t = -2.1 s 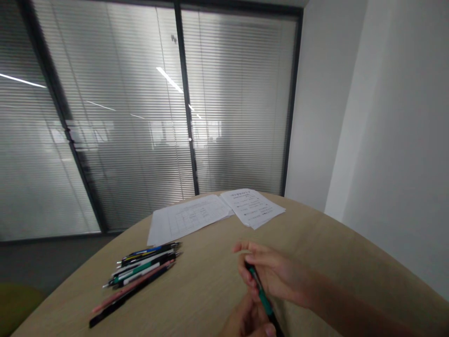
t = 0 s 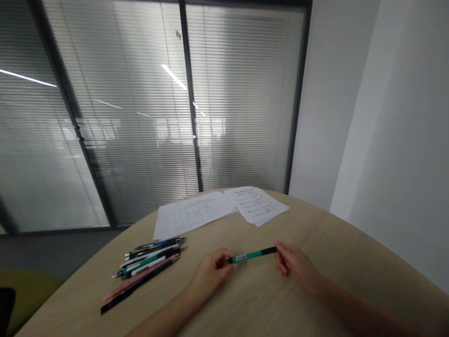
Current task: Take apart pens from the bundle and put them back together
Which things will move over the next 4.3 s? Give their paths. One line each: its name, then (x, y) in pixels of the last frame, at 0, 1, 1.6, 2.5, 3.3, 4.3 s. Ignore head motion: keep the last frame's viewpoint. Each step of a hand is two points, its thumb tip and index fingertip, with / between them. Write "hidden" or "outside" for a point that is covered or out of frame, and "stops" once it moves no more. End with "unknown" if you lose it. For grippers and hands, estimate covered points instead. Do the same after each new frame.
left hand: (236, 265)/(235, 261) (234, 261)/(231, 270) (232, 249)/(233, 273) (230, 244)/(231, 272) (232, 247)/(230, 264) (237, 258)/(232, 244)

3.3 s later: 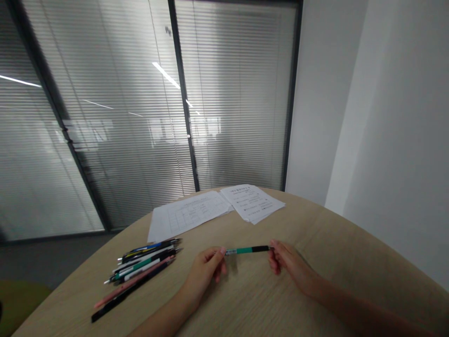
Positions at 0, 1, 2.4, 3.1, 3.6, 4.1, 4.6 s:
green pen barrel: (243, 251) (246, 254) (247, 253) (242, 251) (239, 250) (227, 239) (234, 248)
left hand: (228, 247)/(226, 264) (233, 257)/(228, 244) (232, 250)/(230, 268) (224, 242)/(228, 269) (221, 240)/(226, 265) (212, 236)/(219, 255) (219, 240)/(220, 264)
right hand: (270, 240)/(270, 260) (268, 241)/(272, 258) (270, 239)/(277, 261) (267, 243)/(267, 250) (267, 246)/(268, 250) (272, 255)/(271, 258) (272, 250)/(265, 242)

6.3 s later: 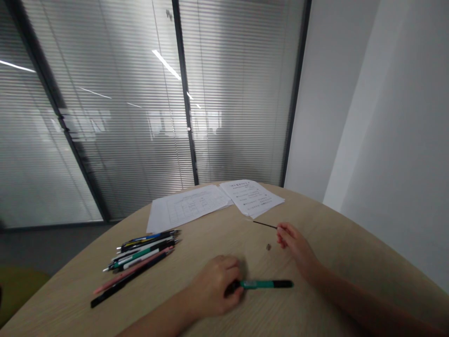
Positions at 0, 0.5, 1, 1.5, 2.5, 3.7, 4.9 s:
green pen barrel: (261, 284) (266, 304) (266, 304) (266, 304) (266, 306) (245, 239) (241, 238)
thin ink refill: (265, 224) (253, 244) (249, 245) (238, 246) stops
left hand: (239, 290)/(240, 292) (237, 262)/(237, 266) (230, 251)/(229, 263) (222, 251)/(224, 253) (257, 322)/(246, 311) (229, 241)/(226, 243) (229, 237)/(227, 236)
right hand: (278, 228)/(276, 233) (271, 239)/(270, 243) (270, 238)/(268, 242) (271, 242)/(269, 243) (273, 237)/(267, 232) (271, 236)/(267, 235) (278, 234)/(272, 230)

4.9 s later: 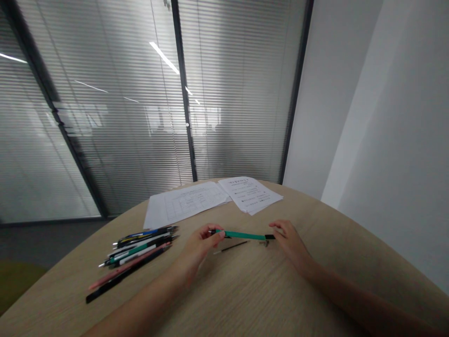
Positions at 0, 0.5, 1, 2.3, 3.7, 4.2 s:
green pen barrel: (239, 235) (222, 240) (218, 232) (235, 289) (229, 304) (229, 304)
white plastic pen insert: hidden hidden (222, 266) (222, 266) (226, 293) (227, 289)
left hand: (226, 233)/(225, 233) (219, 228)/(220, 225) (214, 218)/(214, 218) (213, 294)/(220, 303) (220, 277)/(227, 285) (222, 285)/(223, 290)
right hand: (276, 230)/(270, 227) (275, 231)/(270, 228) (274, 232)/(269, 228) (265, 248)/(261, 254) (258, 267)/(254, 268) (260, 263)/(254, 267)

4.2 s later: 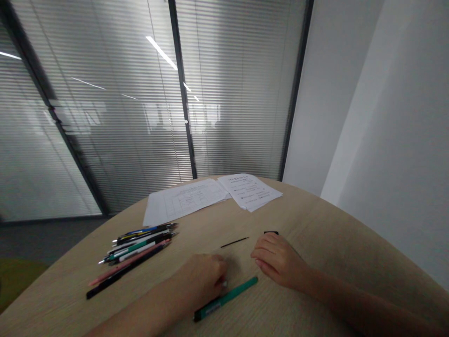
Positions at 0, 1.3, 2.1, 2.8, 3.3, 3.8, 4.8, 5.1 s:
green pen barrel: (227, 299) (227, 299) (238, 292) (236, 261) (236, 260) (239, 258) (222, 230) (229, 232)
white plastic pen insert: (225, 285) (250, 277) (254, 253) (256, 250) (255, 251) (257, 248) hidden hidden
left hand: (220, 281)/(221, 286) (245, 284)/(246, 284) (226, 297)/(230, 297) (224, 274)/(227, 275) (224, 270)/(225, 272) (227, 269)/(230, 269) (225, 235)/(230, 233) (227, 242)/(228, 241)
right hand: (258, 259)/(252, 263) (254, 275)/(251, 271) (263, 253)/(259, 255) (265, 251)/(260, 253) (262, 250)/(259, 253) (261, 249)/(258, 252) (271, 235)/(264, 233) (270, 235)/(263, 234)

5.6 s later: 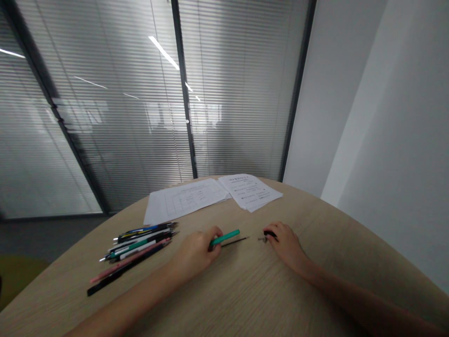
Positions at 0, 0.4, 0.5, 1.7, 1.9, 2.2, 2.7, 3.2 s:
green pen barrel: (224, 238) (226, 247) (225, 246) (225, 252) (232, 250) (240, 263) (241, 258) (243, 262)
thin ink refill: (234, 242) (234, 242) (234, 242) (235, 246) (244, 245) (254, 258) (290, 226) (272, 248)
left hand: (216, 245)/(220, 243) (217, 253)/(219, 253) (217, 252)/(218, 252) (211, 263)/(212, 267) (223, 268)/(225, 273) (237, 289)/(238, 291) (247, 264)/(239, 278) (248, 269)/(242, 283)
right hand: (269, 236)/(263, 233) (269, 236)/(263, 233) (269, 235)/(263, 232) (262, 241)/(253, 234) (259, 239)/(253, 235) (257, 241)/(253, 257) (312, 217)/(296, 223) (283, 244)/(270, 254)

